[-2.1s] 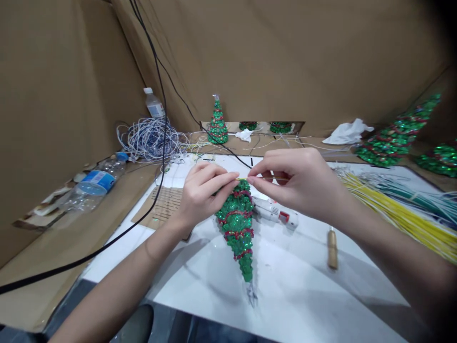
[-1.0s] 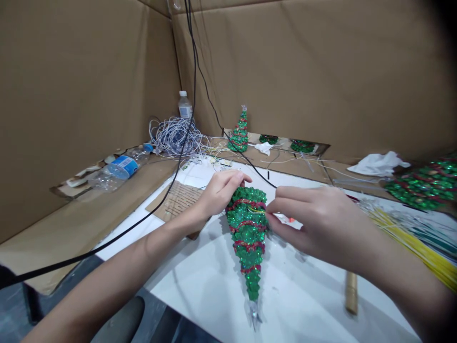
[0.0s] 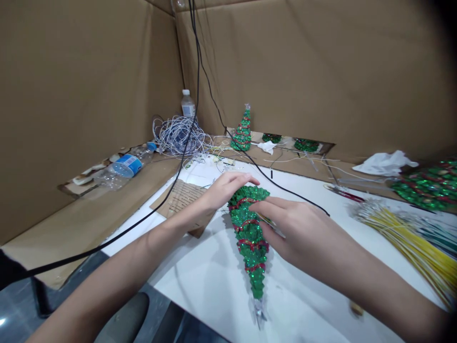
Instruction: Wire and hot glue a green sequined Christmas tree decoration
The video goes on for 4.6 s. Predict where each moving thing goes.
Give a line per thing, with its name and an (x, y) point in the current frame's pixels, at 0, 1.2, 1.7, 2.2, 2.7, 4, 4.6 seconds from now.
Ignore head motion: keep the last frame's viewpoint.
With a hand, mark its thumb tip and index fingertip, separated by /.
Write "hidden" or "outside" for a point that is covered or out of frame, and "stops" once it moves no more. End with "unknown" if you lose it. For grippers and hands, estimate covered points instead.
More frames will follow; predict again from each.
thin yellow wire: (269, 222) (262, 220) (259, 213) (259, 214) hidden hidden hidden
left hand: (254, 174)/(262, 186) (248, 165)/(252, 190) (254, 175)/(263, 190) (253, 175)/(260, 192) (255, 178)/(265, 189) (258, 180)/(266, 191) (253, 177)/(257, 193)
right hand: (271, 221)/(260, 223) (283, 233)/(282, 241) (272, 217)/(265, 223) (270, 219)/(265, 221) (263, 211)/(260, 217) (258, 208)/(265, 214) (303, 199)/(293, 198)

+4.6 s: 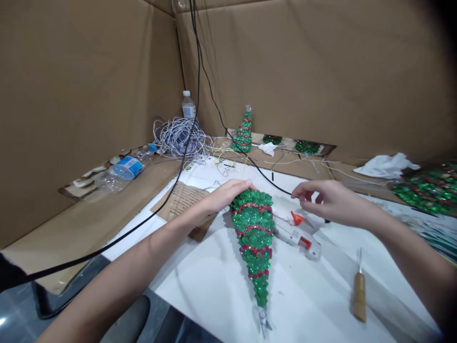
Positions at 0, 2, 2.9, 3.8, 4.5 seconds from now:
green sequined Christmas tree with red garland: (255, 240) (251, 258) (251, 258) (255, 257) (267, 228)
white hot glue gun: (298, 237) (356, 236) (334, 240) hidden (340, 250)
left hand: (255, 181)/(258, 197) (240, 222)/(242, 223) (242, 228)/(243, 225) (243, 228)/(247, 224) (245, 212)/(246, 220)
right hand: (305, 203)/(295, 202) (354, 256)/(368, 246) (330, 246)/(349, 232) unknown

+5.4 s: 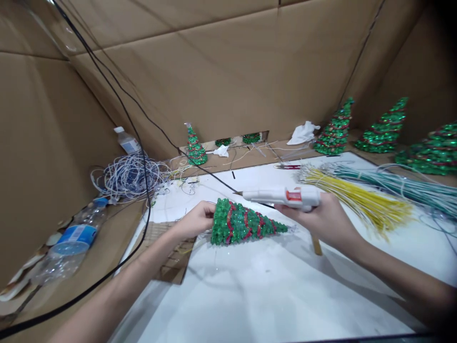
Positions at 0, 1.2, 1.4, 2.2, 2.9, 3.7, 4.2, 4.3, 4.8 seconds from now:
white hot glue gun: (286, 197) (291, 193) (300, 197) (293, 216) stops
left hand: (228, 227)/(228, 231) (234, 224)/(218, 234) (236, 224)/(226, 229) (237, 223)/(233, 229) stops
right hand: (279, 206)/(288, 210) (280, 200)/(284, 203) (283, 203)/(292, 206) (293, 219)/(302, 221) (299, 219)/(301, 220) stops

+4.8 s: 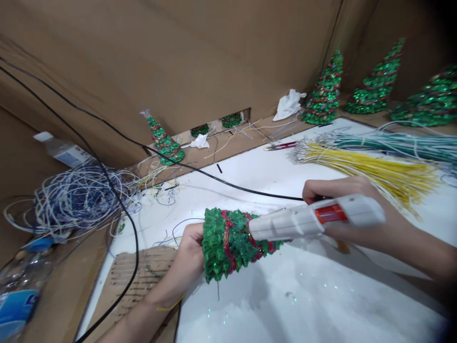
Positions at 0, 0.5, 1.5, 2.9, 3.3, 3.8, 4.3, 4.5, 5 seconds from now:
white hot glue gun: (314, 218) (311, 213) stops
left hand: (233, 243)/(230, 252) (234, 247)/(223, 258) (228, 244)/(215, 251) (226, 246)/(214, 249) (227, 246)/(214, 254) (229, 245)/(215, 256) (230, 242)/(218, 253) (234, 245)/(221, 257) (233, 244)/(221, 255)
right hand: (317, 216)/(320, 216) (310, 215)/(322, 219) (307, 214)/(319, 218) (302, 215)/(318, 221) stops

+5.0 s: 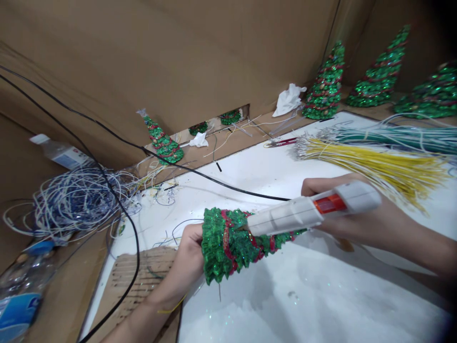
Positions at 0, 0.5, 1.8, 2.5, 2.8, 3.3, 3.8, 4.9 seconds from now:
green sequined Christmas tree with red garland: (242, 241) (242, 241) (244, 239) (246, 254) stops
white hot glue gun: (313, 211) (314, 212) (291, 185) (274, 196) (265, 198) (259, 195) stops
wooden-handled awl: (345, 244) (345, 244) (345, 244) (345, 244) (345, 244) (345, 244) (345, 244) (333, 197)
thin yellow wire: (170, 310) (170, 309) (171, 303) (170, 283) (169, 283) (168, 283) (168, 285) (167, 286)
left hand: (233, 244)/(221, 256) (232, 244)/(220, 257) (224, 240)/(220, 242) (222, 245)/(206, 253) (223, 250)/(206, 255) (225, 251)/(208, 258) (226, 249)/(211, 255) (228, 250)/(210, 259)
right hand: (305, 214)/(323, 217) (308, 216)/(323, 218) (307, 186)/(313, 176) (300, 192)/(289, 178) (290, 194)/(281, 182) (318, 179)/(321, 174) (327, 199)/(315, 196) (306, 201)/(285, 212)

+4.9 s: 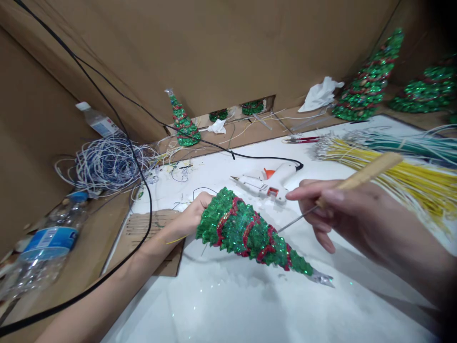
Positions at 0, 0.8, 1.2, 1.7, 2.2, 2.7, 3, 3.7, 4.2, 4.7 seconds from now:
wooden-handled awl: (343, 188) (309, 214) (308, 213) (307, 214) (302, 209) (294, 205) (289, 206) (285, 207) (281, 209) (284, 216)
right hand: (315, 189)/(291, 198) (298, 210)/(293, 211) (296, 210)/(292, 213) (294, 211)/(290, 213) (285, 210)/(285, 211) (287, 200)/(286, 203) (288, 209)/(281, 205) (281, 210)/(279, 212) (281, 212)/(273, 216) (280, 224)/(275, 221)

